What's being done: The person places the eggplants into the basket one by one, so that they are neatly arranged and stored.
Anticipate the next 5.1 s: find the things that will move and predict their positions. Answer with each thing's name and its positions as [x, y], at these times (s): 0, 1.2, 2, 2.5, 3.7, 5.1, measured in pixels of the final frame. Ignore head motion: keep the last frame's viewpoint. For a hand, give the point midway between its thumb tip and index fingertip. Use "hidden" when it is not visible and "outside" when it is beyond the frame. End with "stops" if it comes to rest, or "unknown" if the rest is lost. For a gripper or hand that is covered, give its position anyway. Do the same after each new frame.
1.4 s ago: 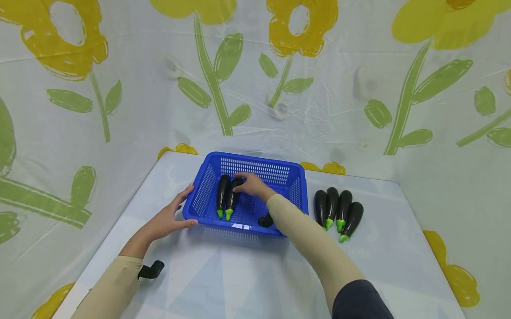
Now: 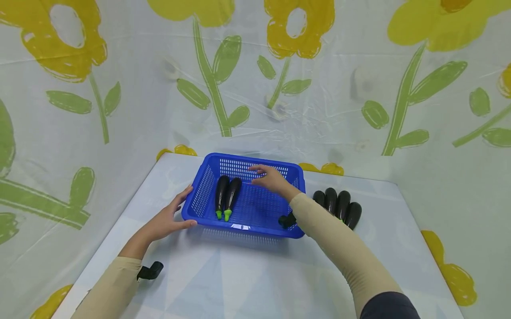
right hand: [248, 175] [272, 171] [287, 169] [295, 173] [318, 182] [351, 200]

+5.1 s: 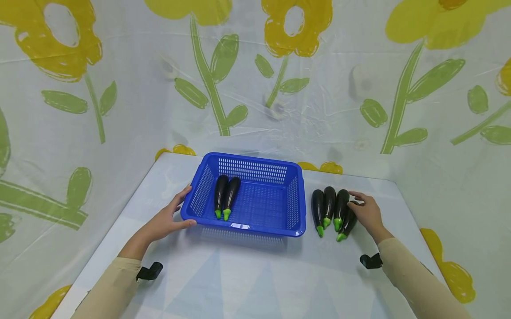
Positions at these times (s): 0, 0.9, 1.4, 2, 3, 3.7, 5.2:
dark purple eggplant with green stem: [349, 222] [348, 220] [348, 221] [347, 224] [344, 214] [336, 213] [315, 204]
right hand: [350, 198] [352, 206] [350, 207] [352, 208] [349, 196] [340, 193] [321, 185]

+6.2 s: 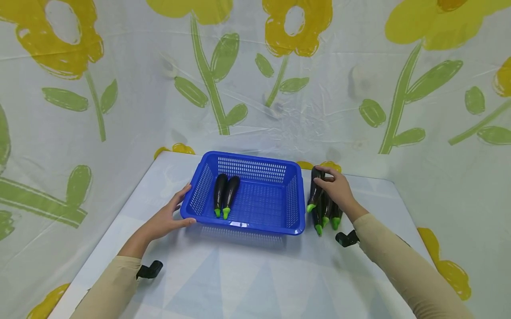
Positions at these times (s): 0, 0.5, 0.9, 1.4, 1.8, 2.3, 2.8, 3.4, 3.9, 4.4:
dark purple eggplant with green stem: [315, 188] [314, 186] [307, 185] [296, 186] [289, 186] [284, 184] [276, 181] [267, 182] [260, 184] [255, 186]
right hand: [315, 173] [312, 171] [306, 170] [294, 170] [288, 169] [281, 167] [273, 165] [263, 167] [255, 169] [250, 173]

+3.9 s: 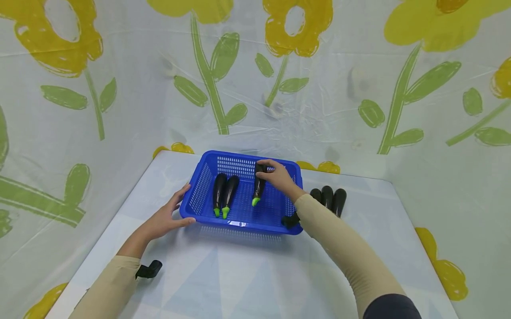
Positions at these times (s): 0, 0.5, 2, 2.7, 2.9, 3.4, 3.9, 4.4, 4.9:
dark purple eggplant with green stem: [259, 183] [254, 186] [241, 195] stops
right hand: [255, 169] [249, 172] [242, 182] [245, 179] [247, 178] [252, 177] [258, 177] [265, 173] [275, 172]

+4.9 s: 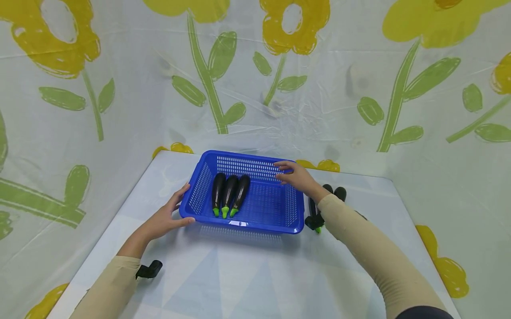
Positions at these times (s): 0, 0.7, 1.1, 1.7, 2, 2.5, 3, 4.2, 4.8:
right hand: [274, 171] [290, 169] [299, 171] [318, 174] [329, 179] [336, 187] [336, 193] [339, 194] [338, 188]

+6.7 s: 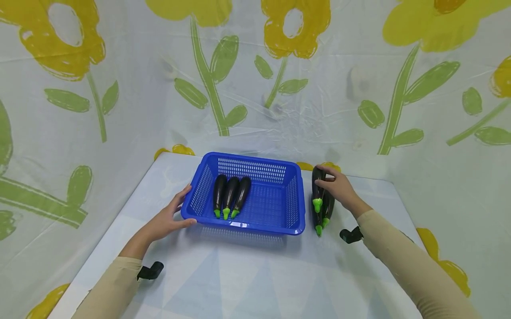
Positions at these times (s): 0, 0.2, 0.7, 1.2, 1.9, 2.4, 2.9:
dark purple eggplant with green stem: [318, 188] [315, 185] [302, 184] [287, 182] [272, 182] [264, 187] [259, 191]
right hand: [315, 173] [312, 172] [300, 170] [284, 168] [268, 169] [260, 174] [254, 179]

